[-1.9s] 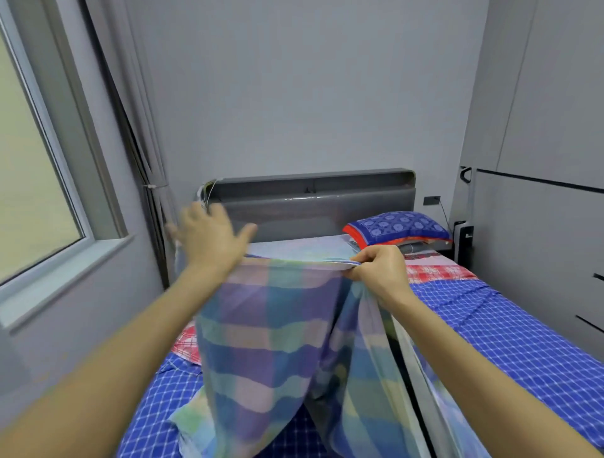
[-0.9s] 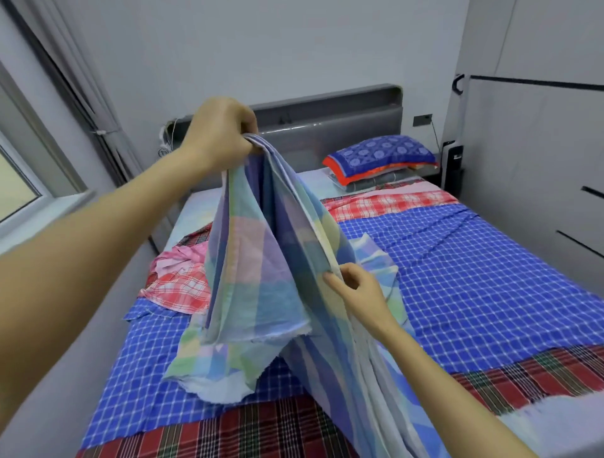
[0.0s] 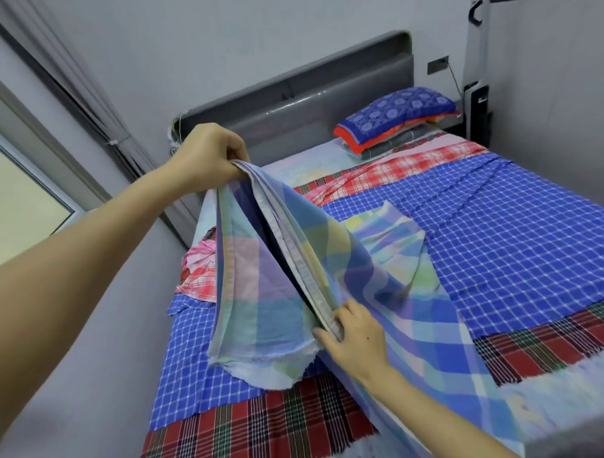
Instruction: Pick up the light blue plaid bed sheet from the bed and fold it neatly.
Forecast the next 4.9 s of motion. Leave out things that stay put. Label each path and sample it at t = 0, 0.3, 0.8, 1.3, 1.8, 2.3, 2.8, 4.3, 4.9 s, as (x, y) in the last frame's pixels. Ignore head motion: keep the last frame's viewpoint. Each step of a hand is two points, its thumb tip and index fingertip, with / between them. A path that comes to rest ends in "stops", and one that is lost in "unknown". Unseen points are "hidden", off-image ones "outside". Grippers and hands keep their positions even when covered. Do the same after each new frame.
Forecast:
light blue plaid bed sheet: (344, 279) (313, 291) (317, 266) (277, 198) (293, 214) (289, 156) (304, 210) (352, 311) (354, 322)
left hand: (241, 166)/(244, 167) (234, 178)/(230, 180) (199, 214)/(193, 216) outside outside outside (160, 125)/(163, 131) outside outside
right hand: (321, 328)/(336, 333) (368, 300)/(363, 287) (404, 192)/(392, 192) (368, 100)/(369, 95) (440, 168)/(418, 165) outside (409, 105)/(407, 106) (547, 370)/(532, 367) (374, 387)/(366, 386)

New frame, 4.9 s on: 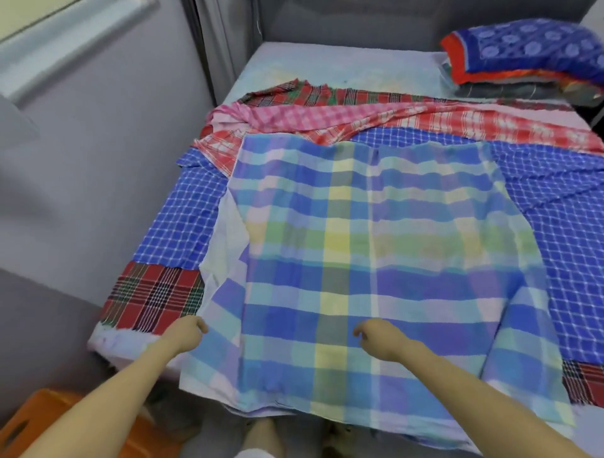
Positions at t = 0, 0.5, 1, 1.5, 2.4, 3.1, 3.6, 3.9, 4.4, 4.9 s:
light blue plaid bed sheet: (373, 269) (316, 237) (280, 245) (281, 251) (248, 234) (246, 238) (251, 245) (253, 243) (254, 233) (303, 209)
left hand: (195, 334)/(205, 332) (189, 301)/(190, 298) (199, 308)/(204, 306) (219, 302)/(222, 293) (195, 319)/(174, 320) (150, 348)/(149, 363) (147, 355)/(144, 364) (158, 329)/(159, 333) (162, 304)/(157, 311) (203, 217)/(208, 218)
right hand: (364, 336)/(353, 330) (217, 277)/(240, 274) (251, 283)/(249, 287) (222, 276)/(235, 270) (198, 284)/(192, 283) (191, 270)/(191, 276) (188, 270)/(183, 272) (203, 286)/(192, 286) (193, 283)/(185, 281) (250, 191)/(250, 178)

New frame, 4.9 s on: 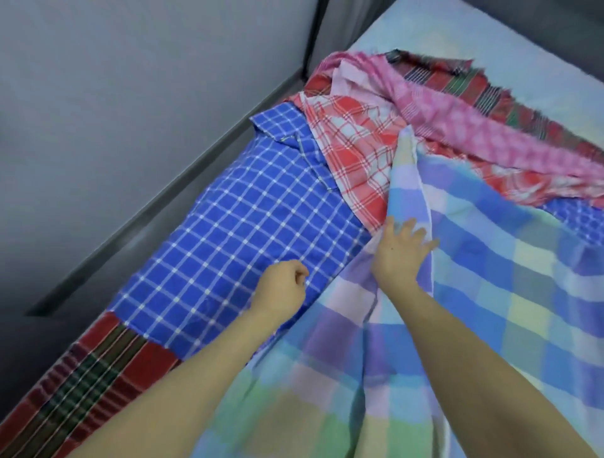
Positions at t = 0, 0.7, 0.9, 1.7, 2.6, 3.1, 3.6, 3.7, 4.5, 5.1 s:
light blue plaid bed sheet: (481, 330) (508, 309) (512, 296) (532, 328) outside (510, 275) (456, 279) (450, 283) (480, 315) (533, 279)
left hand: (297, 271)/(303, 270) (412, 231)/(406, 230) (438, 218)/(425, 222) (444, 241)/(434, 234) (510, 116)/(513, 99) (382, 92)/(377, 96) (408, 152)/(388, 158) (385, 173)/(377, 167) (384, 178)/(386, 173) (419, 163)/(430, 160)
right hand: (389, 243)/(396, 218) (451, 217)/(488, 186) (437, 213)/(451, 207) (509, 233)/(507, 236) (559, 141)/(566, 140) (482, 192)/(481, 171) (436, 224)/(442, 208) (434, 224)/(441, 208) (575, 269)/(586, 274) (587, 133)/(568, 123)

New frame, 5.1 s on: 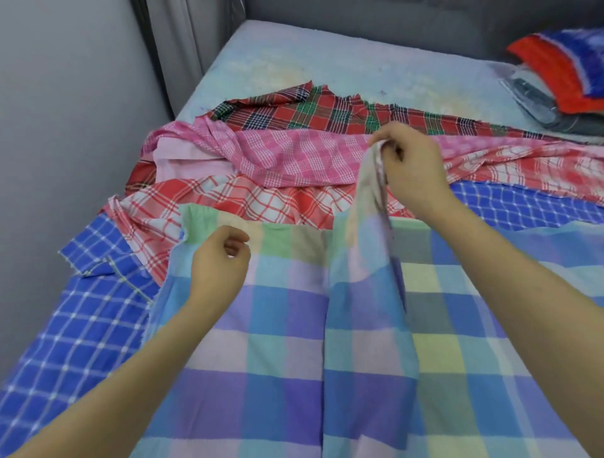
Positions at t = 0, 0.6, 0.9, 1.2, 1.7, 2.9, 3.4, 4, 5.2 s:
light blue plaid bed sheet: (411, 349) (334, 314) (339, 323) (330, 357) outside outside outside outside outside
left hand: (239, 246)/(247, 239) (198, 248)/(194, 265) (190, 289)/(194, 298) (148, 293)/(160, 299) outside unknown
right hand: (389, 151)/(366, 146) (244, 203)/(245, 198) (245, 308)/(252, 310) (161, 336)/(162, 316) outside unknown

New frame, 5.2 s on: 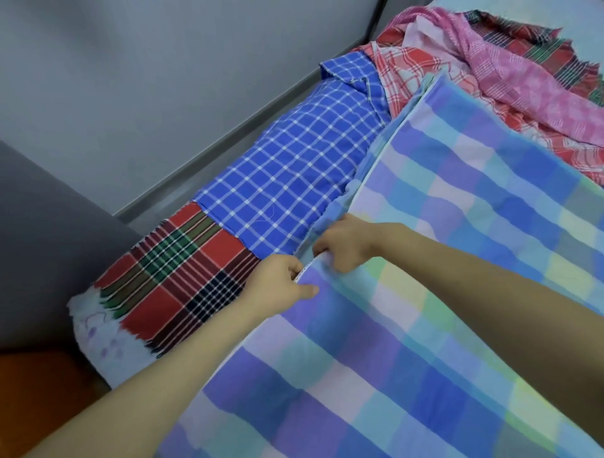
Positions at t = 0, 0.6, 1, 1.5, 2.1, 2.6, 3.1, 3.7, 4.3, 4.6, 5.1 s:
light blue plaid bed sheet: (444, 316) (423, 318) (460, 332) (545, 456) outside outside outside outside outside outside outside
left hand: (316, 287)/(295, 287) (274, 271)/(266, 287) (231, 363)/(199, 383) (214, 392)/(217, 363) outside outside outside outside outside outside outside
right hand: (325, 258)/(319, 262) (328, 212)/(324, 208) (364, 355)/(365, 323) outside outside outside outside outside outside outside outside

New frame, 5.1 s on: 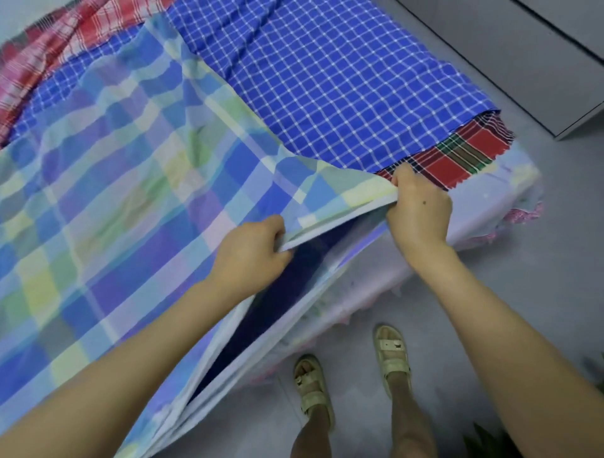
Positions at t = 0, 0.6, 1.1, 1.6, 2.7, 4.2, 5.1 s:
light blue plaid bed sheet: (142, 227) (199, 223) (214, 213) (177, 237) outside outside outside
left hand: (285, 240)/(275, 241) (380, 304)/(371, 291) (342, 219)/(338, 207) (341, 232)/(346, 234) outside outside outside
right hand: (410, 196)/(402, 180) (437, 251)/(426, 245) (415, 240)/(431, 242) (376, 239)/(357, 227) outside outside outside

